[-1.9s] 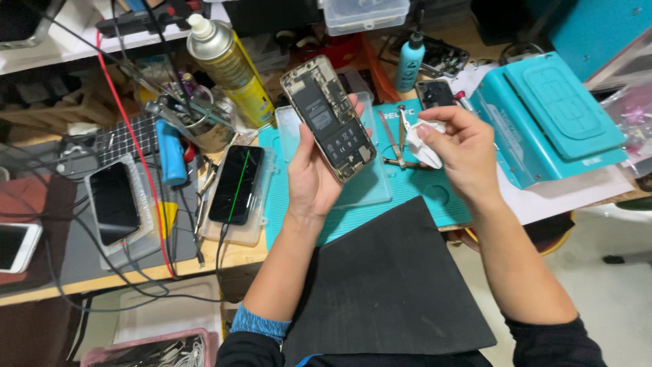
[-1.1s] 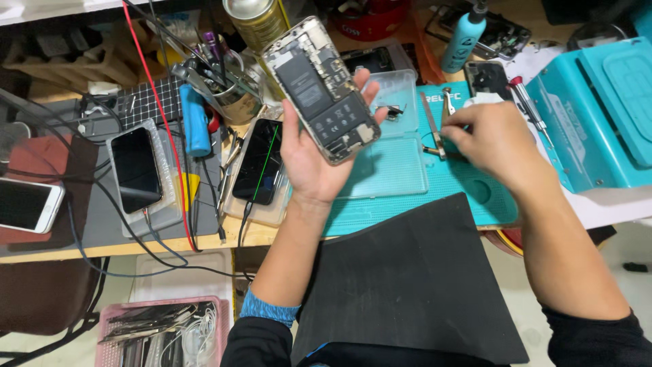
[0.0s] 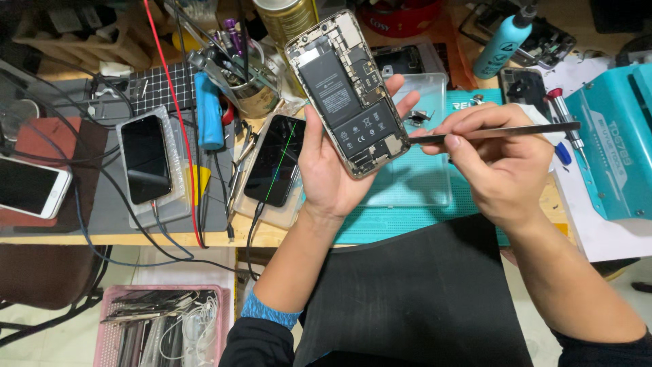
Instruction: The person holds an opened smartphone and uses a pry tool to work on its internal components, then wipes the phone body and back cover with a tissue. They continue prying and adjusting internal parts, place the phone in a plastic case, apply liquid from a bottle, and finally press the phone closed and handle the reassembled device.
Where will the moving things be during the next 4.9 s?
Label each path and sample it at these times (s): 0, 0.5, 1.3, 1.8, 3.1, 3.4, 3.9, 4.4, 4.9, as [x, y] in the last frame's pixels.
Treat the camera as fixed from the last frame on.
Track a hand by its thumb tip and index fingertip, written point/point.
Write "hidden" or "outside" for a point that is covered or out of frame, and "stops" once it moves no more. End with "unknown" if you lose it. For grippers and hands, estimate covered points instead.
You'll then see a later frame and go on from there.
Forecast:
opened smartphone with exposed battery: [347, 94] [347, 96] [339, 89] [323, 97] [334, 102] [345, 99] [424, 97] [390, 109] [359, 115]
long flat metal pry tool: [495, 133] [484, 107] [470, 76] [439, 93] [432, 97] [464, 83] [464, 153] [464, 153] hidden
left hand: [304, 102]/[366, 69] [307, 108]/[370, 78] [316, 100]/[352, 67] [297, 106]/[336, 79] [306, 104]/[350, 85] [315, 101]/[362, 83] [393, 89]/[447, 81] [390, 126]/[414, 108] [371, 139]/[373, 120]
right hand: [452, 136]/[460, 127] [422, 153]/[416, 142] [437, 93]/[441, 91] [426, 106]/[428, 101] [422, 112]/[425, 106] [460, 95]/[455, 88] [486, 119]/[493, 120] [484, 132]/[498, 126] [456, 135]/[455, 113]

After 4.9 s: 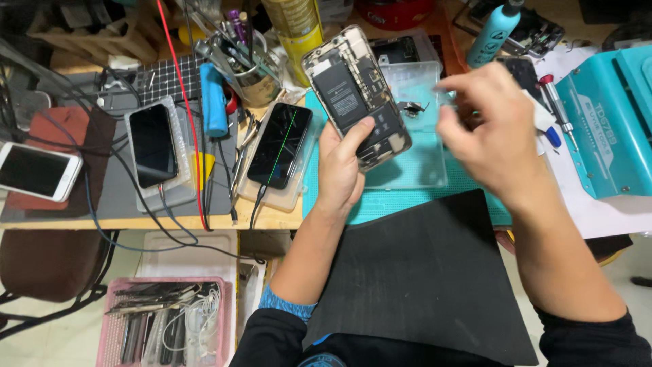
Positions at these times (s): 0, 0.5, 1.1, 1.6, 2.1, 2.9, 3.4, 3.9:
opened smartphone with exposed battery: [357, 98] [354, 109] [348, 107] [341, 108] [332, 108] [332, 109] [334, 105] [336, 87]
curved metal tweezers: [451, 103] [429, 123] [415, 122] [427, 120] [422, 121] [417, 120] stops
left hand: [368, 121]/[370, 102] [351, 122]/[359, 105] [361, 130]/[363, 107] [370, 141]/[357, 95] [368, 141]/[356, 96] [373, 144]/[367, 110] [369, 144]/[362, 103] [353, 131]/[360, 84]
right hand: [448, 111]/[446, 91] [419, 123]/[418, 109] [416, 126]/[417, 117] [428, 123]/[430, 115] [427, 124]/[428, 120] [420, 124]/[422, 114] stops

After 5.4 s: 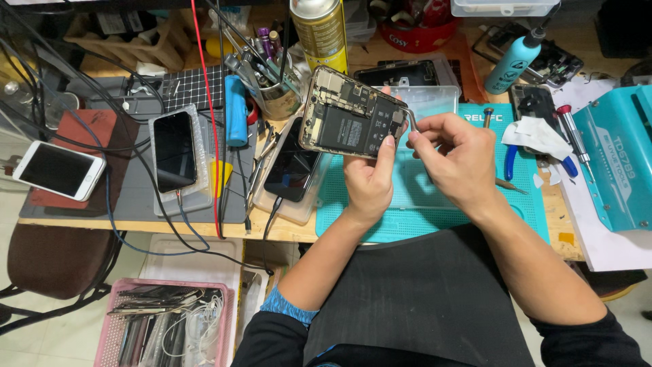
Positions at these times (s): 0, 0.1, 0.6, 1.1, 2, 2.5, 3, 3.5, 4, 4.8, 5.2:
opened smartphone with exposed battery: [354, 114] [354, 114] [340, 102] [346, 103] [340, 96] [342, 98] [341, 100] [337, 99] [343, 100] [390, 128] [398, 130]
curved metal tweezers: [415, 125] [415, 126] [433, 128] [433, 138] [413, 165] [413, 163] [414, 163] [439, 163] [417, 164] [456, 144] [472, 125]
left hand: [391, 141]/[388, 111] [392, 139]/[391, 109] [379, 131]/[375, 92] [381, 134]/[377, 91] [367, 134]/[374, 85] [373, 133]/[371, 89] [373, 134]/[371, 90] [362, 129]/[358, 80] [364, 133]/[369, 82] [388, 140]/[408, 130] [393, 139]/[403, 122]
right hand: [413, 133]/[417, 128] [412, 132]/[418, 127] [433, 135]/[438, 130] [427, 136]/[431, 131] [411, 168]/[413, 163] [410, 165]/[415, 162] [408, 166]/[413, 163] [429, 160]/[431, 156] [415, 166]/[419, 163] [446, 138]/[450, 135] [435, 134]/[434, 123]

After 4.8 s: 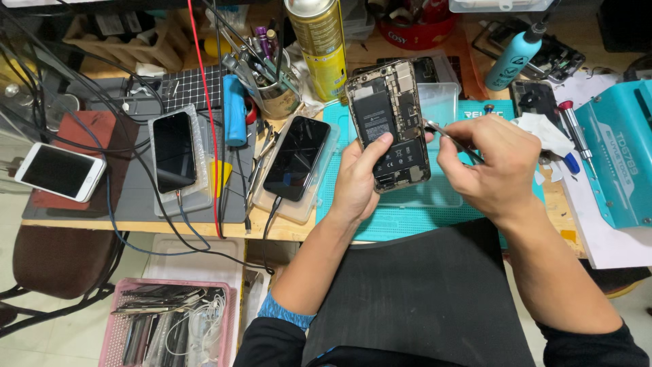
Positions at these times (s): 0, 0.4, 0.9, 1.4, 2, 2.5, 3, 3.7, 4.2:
opened smartphone with exposed battery: [388, 126] [396, 128] [401, 136] [401, 138] [404, 138] [402, 137] [410, 140] [411, 146] [409, 148]
curved metal tweezers: [455, 142] [471, 122] [481, 120] [482, 122] [484, 124] [483, 126] [476, 123] [470, 127] [468, 129]
left hand: [387, 139]/[407, 128] [392, 138]/[401, 120] [392, 141]/[405, 125] [396, 144]/[407, 130] [399, 148]/[410, 134] [400, 149]/[405, 132] [396, 142]/[399, 130] [390, 142]/[386, 123] [390, 139]/[389, 127]
right hand: [444, 136]/[449, 133] [434, 132]/[433, 121] [444, 134]/[441, 129] [446, 135]/[445, 130] [449, 138]/[447, 131] [444, 139]/[440, 131] [421, 131]/[428, 121] [416, 137]/[419, 124] [412, 137]/[417, 129]

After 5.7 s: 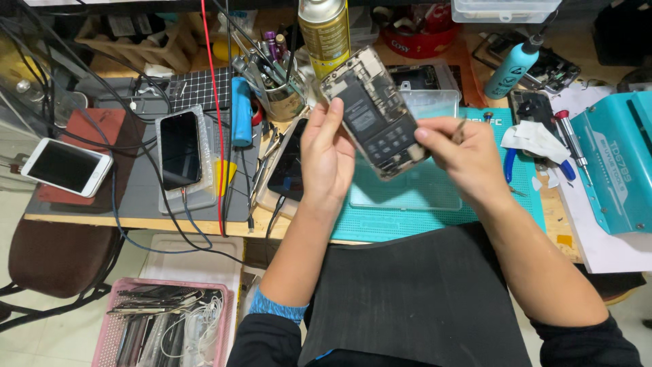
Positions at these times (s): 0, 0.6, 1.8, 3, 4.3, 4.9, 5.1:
opened smartphone with exposed battery: [375, 113] [386, 129] [386, 134] [418, 119] [396, 133] [384, 135] [384, 136]
white tissue: [536, 141] [536, 141] [536, 141] [536, 141] [385, 155] [374, 154] [374, 156]
curved metal tweezers: [458, 133] [458, 96] [393, 165] [467, 152] [466, 160] stops
left hand: [333, 105]/[341, 91] [404, 169]/[380, 91] [413, 172]/[382, 104] [453, 151]/[421, 79] [420, 147]/[387, 97] [411, 147]/[390, 101] [409, 147]/[389, 102]
right hand: [420, 134]/[411, 128] [445, 111]/[449, 76] [406, 169]/[397, 154] [463, 163]/[472, 152] [386, 161]/[384, 147] [376, 165]/[369, 145] [377, 168]/[370, 151]

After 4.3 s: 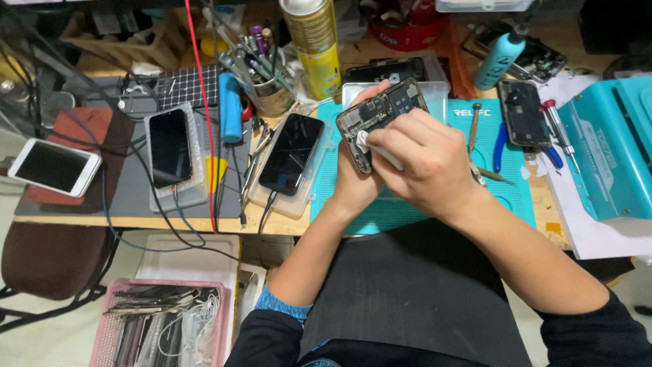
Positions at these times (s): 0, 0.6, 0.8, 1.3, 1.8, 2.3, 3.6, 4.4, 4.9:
opened smartphone with exposed battery: [383, 124] [372, 127] [372, 128] [372, 124] [373, 126] [362, 131] [375, 144] stops
white tissue: [371, 146] [360, 145] [361, 148] [363, 150] [427, 133] [404, 116] [388, 115] [393, 108] [395, 106]
left hand: [408, 138]/[373, 89] [398, 138]/[376, 93] [397, 138]/[375, 94] [395, 137]/[374, 91] [394, 161]/[369, 91] [325, 125]/[395, 130] [362, 149]/[392, 146] [373, 141]/[391, 144] [377, 140]/[393, 136]
right hand: [373, 152]/[371, 138] [364, 157]/[355, 136] [365, 160]/[357, 143] [369, 162]/[361, 144] [415, 129]/[430, 125] [397, 130]/[398, 113] [387, 126]/[385, 112] [394, 112]/[388, 98] [394, 110]/[391, 102]

